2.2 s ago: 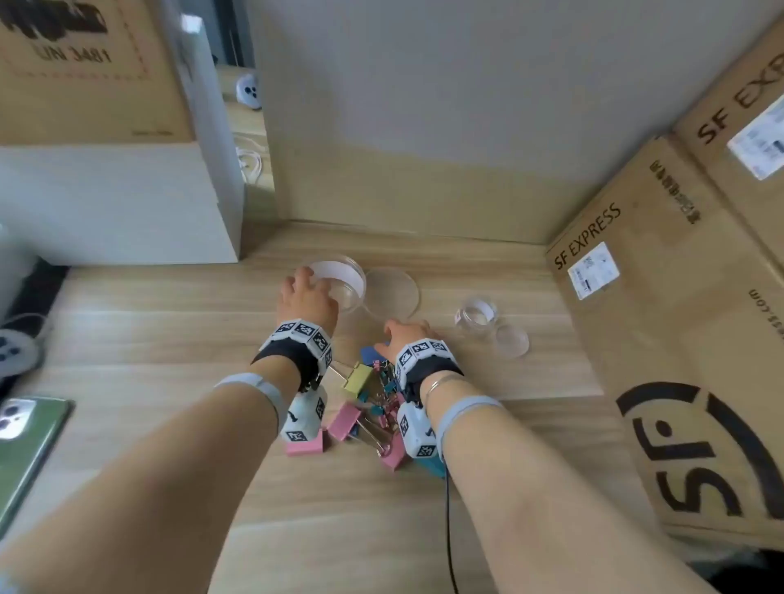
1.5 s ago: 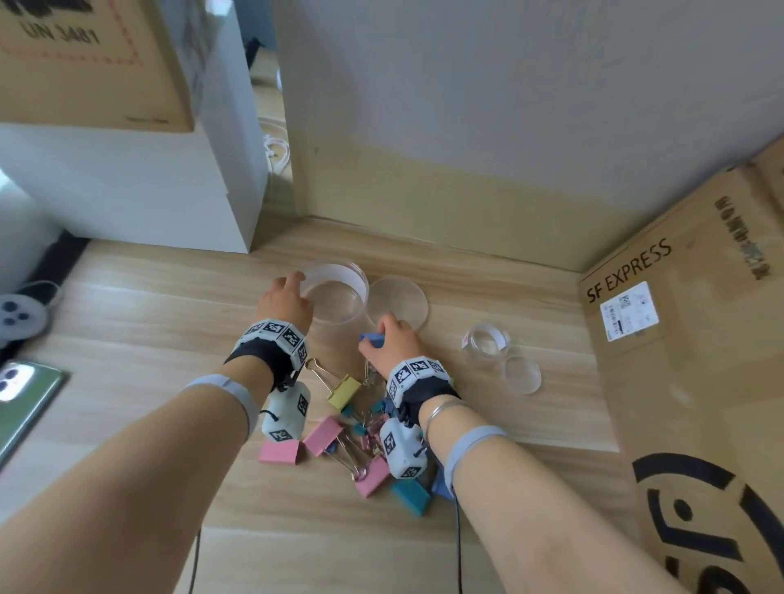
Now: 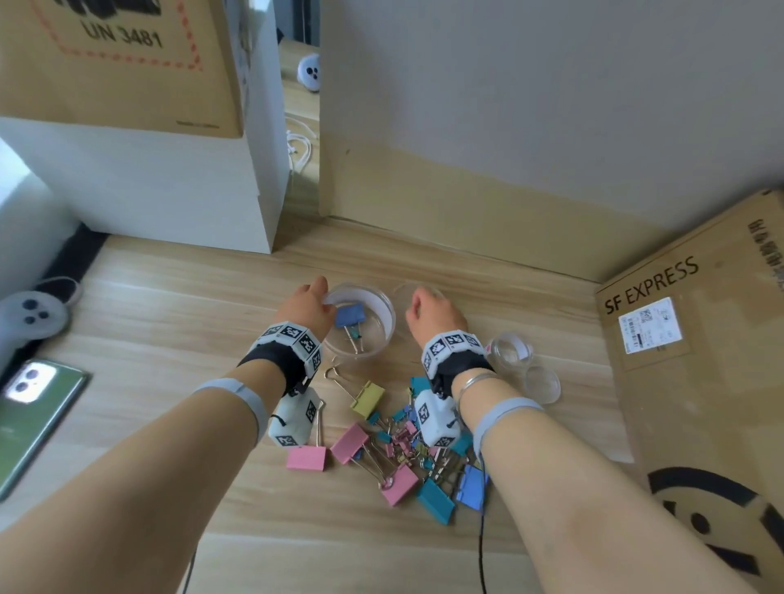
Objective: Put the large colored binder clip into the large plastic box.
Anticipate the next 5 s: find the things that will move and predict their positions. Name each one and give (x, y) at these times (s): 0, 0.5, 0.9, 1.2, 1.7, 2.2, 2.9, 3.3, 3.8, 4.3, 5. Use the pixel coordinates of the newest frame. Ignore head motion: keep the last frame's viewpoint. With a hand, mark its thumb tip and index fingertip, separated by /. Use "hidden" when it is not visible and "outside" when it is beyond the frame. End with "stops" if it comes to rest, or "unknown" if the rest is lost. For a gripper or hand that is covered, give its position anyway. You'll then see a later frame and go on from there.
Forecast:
large clear plastic box: (359, 322) (375, 339) (371, 339) (354, 324) (357, 334) (370, 339) (354, 342) (358, 338) (378, 347) stops
large teal binder clip: (419, 385) (419, 385) (419, 385) (419, 385) (419, 385) (402, 381) (359, 324) (383, 350) stops
large yellow binder clip: (368, 399) (368, 399) (368, 399) (368, 399) (368, 399) (368, 399) (368, 399) (368, 399) (368, 399) (374, 377) (384, 340)
large yellow binder clip: hidden hidden hidden hidden hidden (471, 360) (471, 360) (460, 365) (447, 370) (442, 360) (438, 364)
small teal binder clip: (355, 333) (355, 333) (355, 333) (370, 335) (395, 337) hidden hidden hidden hidden hidden hidden
left hand: (325, 304)/(322, 295) (334, 316)/(331, 306) (334, 315)/(331, 307) (336, 312)/(332, 305) (334, 315)/(329, 307) (333, 316)/(329, 307) (335, 316)/(329, 310) (328, 316)/(324, 312) (373, 359)/(378, 335) (368, 422)/(402, 396) (390, 406)/(398, 363)
right hand: (413, 304)/(414, 309) (432, 396)/(426, 382) (410, 329)/(404, 328) (360, 335)/(357, 333) (397, 335)/(393, 331) (387, 397)/(406, 364) (355, 317)/(372, 318) (386, 301)/(396, 307) (460, 377)/(446, 359) (455, 383)/(436, 357) (445, 386)/(429, 359)

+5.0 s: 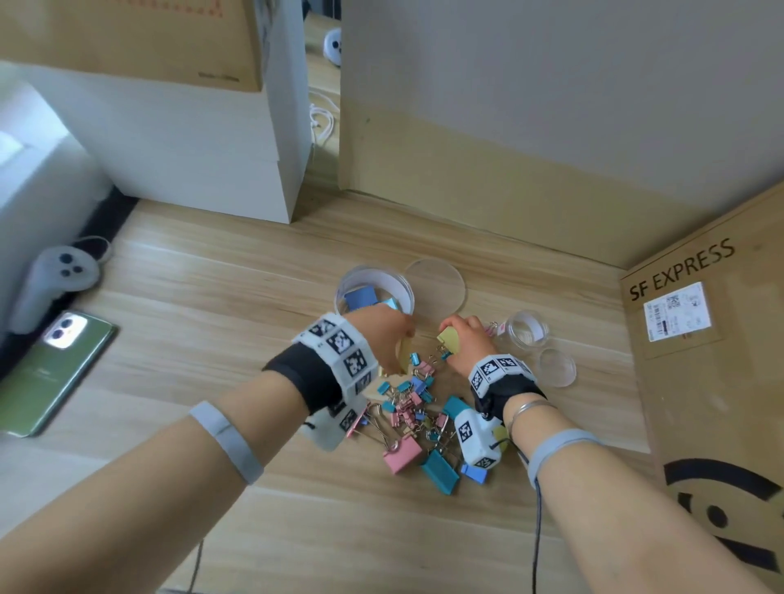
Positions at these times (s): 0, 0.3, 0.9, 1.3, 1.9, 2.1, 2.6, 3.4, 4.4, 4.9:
large teal binder clip: (456, 407) (456, 407) (456, 407) (456, 407) (456, 407) (456, 407) (456, 407) (464, 360) (390, 325) (390, 325)
large yellow binder clip: (394, 308) (400, 290) (383, 317) (374, 331) (367, 335) stops
large yellow binder clip: (448, 338) (449, 338) (449, 292) (458, 296) (383, 303) (370, 299) stops
large yellow binder clip: (496, 434) (496, 434) (496, 434) (496, 434) (496, 434) (496, 434) (496, 434) (496, 434) (496, 434) (476, 395)
left hand: (397, 371)/(407, 332) (393, 295)/(415, 274) (389, 327)/(390, 322) (391, 327)/(379, 295) (352, 277)/(356, 273) (351, 275)/(356, 274) (350, 275)/(354, 276) (352, 278)/(354, 279) (350, 285)/(349, 281) (356, 290)/(353, 271)
right hand: (455, 360)/(440, 333) (455, 358)/(441, 329) (457, 312)/(437, 282) (461, 316)/(447, 285) (376, 312)/(383, 277) (365, 311)/(368, 276) (452, 389)/(458, 365) (463, 368)/(451, 356) (436, 310)/(433, 312) (469, 445)/(476, 404)

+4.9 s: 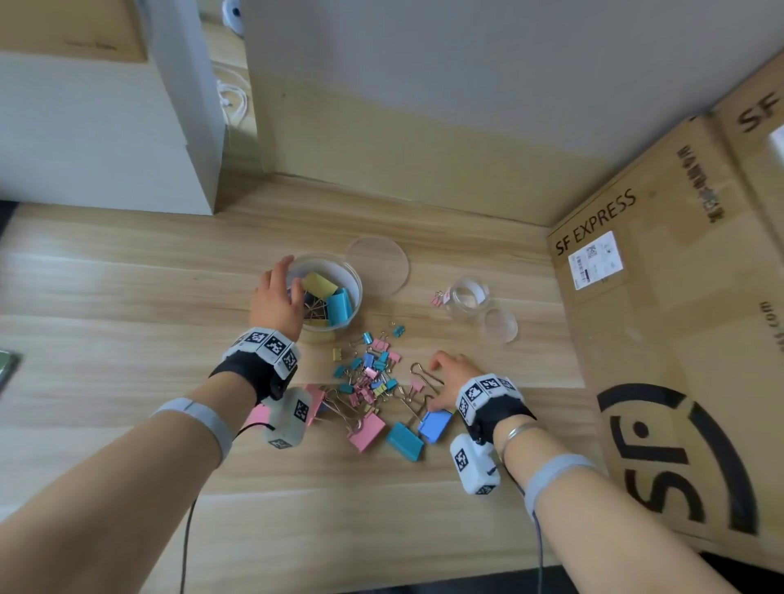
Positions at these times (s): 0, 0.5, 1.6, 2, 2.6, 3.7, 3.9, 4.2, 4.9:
large yellow binder clip: (427, 360) (404, 326) (309, 317) stops
large pink binder clip: (314, 403) (314, 403) (314, 403) (310, 406) (326, 305) (293, 293) stops
large pink binder clip: (258, 416) (258, 416) (258, 416) (264, 416) (260, 416) (269, 414) (296, 404) (314, 393) (332, 257)
left hand: (296, 277)/(290, 258) (282, 280)/(282, 266) (276, 347)/(284, 340) (274, 359)/(282, 353) (277, 354)/(283, 350) (284, 361)/(288, 360) (279, 366)/(287, 359) (284, 378)/(288, 377) (302, 320)/(294, 347)
right hand: (429, 411)/(432, 371) (400, 319)/(397, 308) (314, 368)/(308, 367) (324, 409)/(303, 389) (332, 318)/(322, 296) (343, 286)/(327, 284) (351, 294)/(343, 299) (362, 324)/(361, 335) (366, 269)/(363, 247)

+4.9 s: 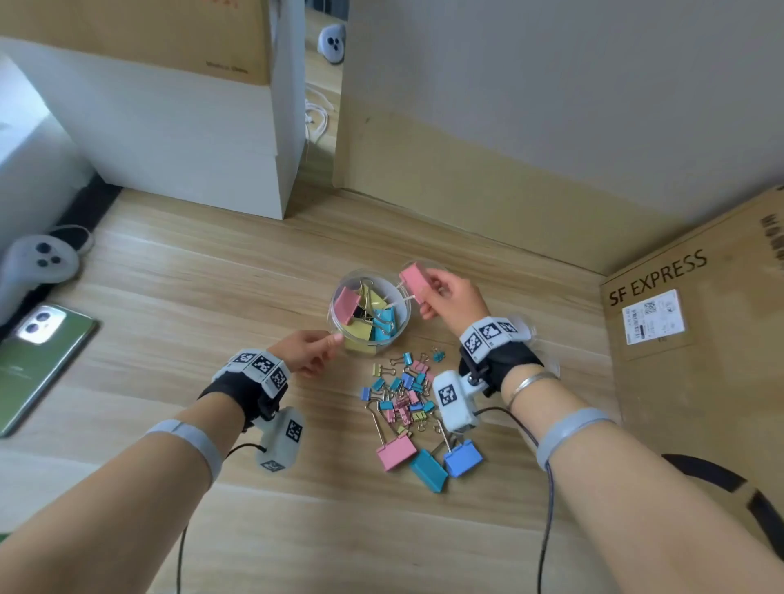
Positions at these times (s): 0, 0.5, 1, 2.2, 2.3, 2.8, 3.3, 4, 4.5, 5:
large clear plastic box: (369, 312) (369, 310) (350, 345) (357, 368) (357, 368) (357, 368) (357, 368) (357, 368) (361, 367) (349, 362)
large blue binder clip: (462, 459) (462, 459) (462, 459) (460, 438) (462, 433) (441, 407) (361, 355) (330, 369) stops
large teal binder clip: (429, 472) (429, 472) (429, 472) (429, 472) (429, 472) (429, 472) (429, 472) (429, 472) (419, 463) (384, 359)
large pink binder clip: (415, 282) (360, 336) stops
large pink binder clip: (396, 453) (396, 453) (396, 453) (405, 450) (416, 443) (364, 357) (361, 375) stops
left hand: (353, 332)/(339, 356) (346, 314)/(339, 277) (334, 341)/(326, 316) (403, 469)/(424, 437) (414, 465)/(430, 430) (367, 376)/(387, 359) (334, 308)/(346, 306) (350, 321)/(357, 297) (341, 317)/(345, 319) (339, 322)/(343, 321)
right hand: (421, 292)/(420, 270) (398, 291)/(397, 290) (448, 425)/(460, 414) (457, 394)/(457, 402) (462, 389)/(461, 393) (443, 361)/(439, 367) (382, 322)/(384, 322) (424, 411)/(418, 410) (444, 450)/(434, 436) (417, 354)/(412, 352)

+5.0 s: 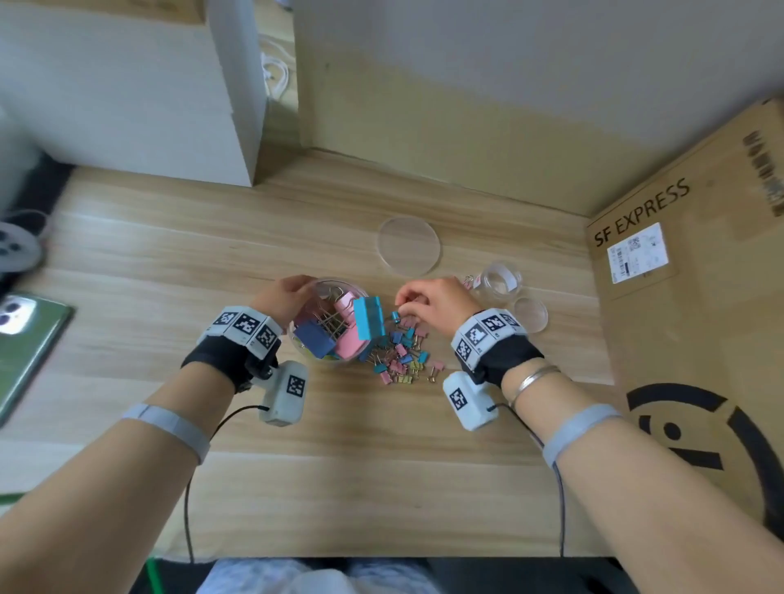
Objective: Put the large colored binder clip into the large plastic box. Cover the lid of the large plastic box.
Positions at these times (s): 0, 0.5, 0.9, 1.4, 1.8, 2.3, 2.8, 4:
large clear plastic box: (331, 321) (321, 307) (325, 306) (336, 267) (345, 261) (334, 264) (334, 264) (378, 188)
large clear round lid: (408, 246) (408, 246) (408, 246) (397, 238) (375, 210) (336, 261) (335, 264) (378, 184)
large blue binder clip: (315, 338) (315, 338) (315, 338) (315, 338) (315, 338) (315, 338) hidden (372, 212)
large teal binder clip: (369, 317) (311, 292) (320, 266) (320, 266) (320, 266) (320, 266) (320, 266) (357, 183)
left hand: (319, 285)/(324, 284) (304, 259)/(308, 268) (313, 282)/(311, 275) (310, 246)/(318, 243) (325, 239)/(327, 238) (326, 297)/(316, 243) (348, 297)/(319, 242) (362, 225)/(347, 173)
right hand: (401, 308)/(396, 307) (346, 294)/(347, 297) (388, 243)/(389, 243) (379, 265)/(398, 212) (364, 241)/(380, 175) (335, 307)/(312, 230) (311, 290)/(332, 217) (392, 189)/(400, 181)

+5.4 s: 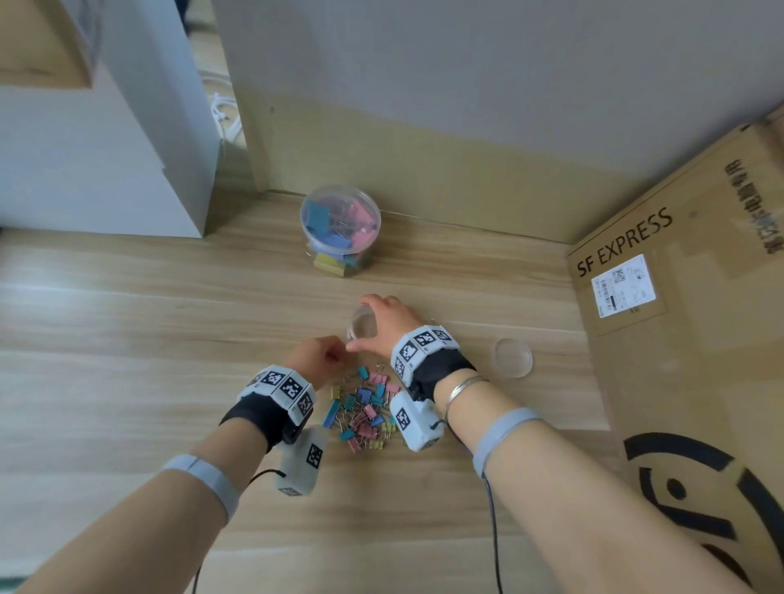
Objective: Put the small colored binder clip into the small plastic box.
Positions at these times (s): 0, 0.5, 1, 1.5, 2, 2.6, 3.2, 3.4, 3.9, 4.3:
small teal binder clip: hidden (400, 360) (406, 372) (368, 321) (363, 347) (363, 347) (363, 347) (363, 347) hidden hidden
small teal binder clip: hidden (363, 375) (363, 375) hidden hidden (358, 394) (363, 402) (349, 389) (371, 336) (384, 315)
bunch of small blue binder clips: hidden hidden hidden hidden (380, 396) (387, 388) stops
left hand: (352, 364)/(348, 361) (364, 394)/(365, 363) (360, 389)/(372, 370) (359, 390)/(370, 369) (356, 416)/(367, 370) (353, 405)/(366, 376) (348, 400)/(364, 379) (345, 397)/(354, 379) (372, 347)/(377, 328) (387, 325)/(387, 307)
right hand: (348, 341)/(363, 300) (387, 368)/(395, 346) (400, 381)/(396, 378) (381, 321)/(372, 312) (371, 423)/(369, 374) (391, 402)/(377, 374) (389, 403)/(382, 384) (389, 398)/(383, 382) stops

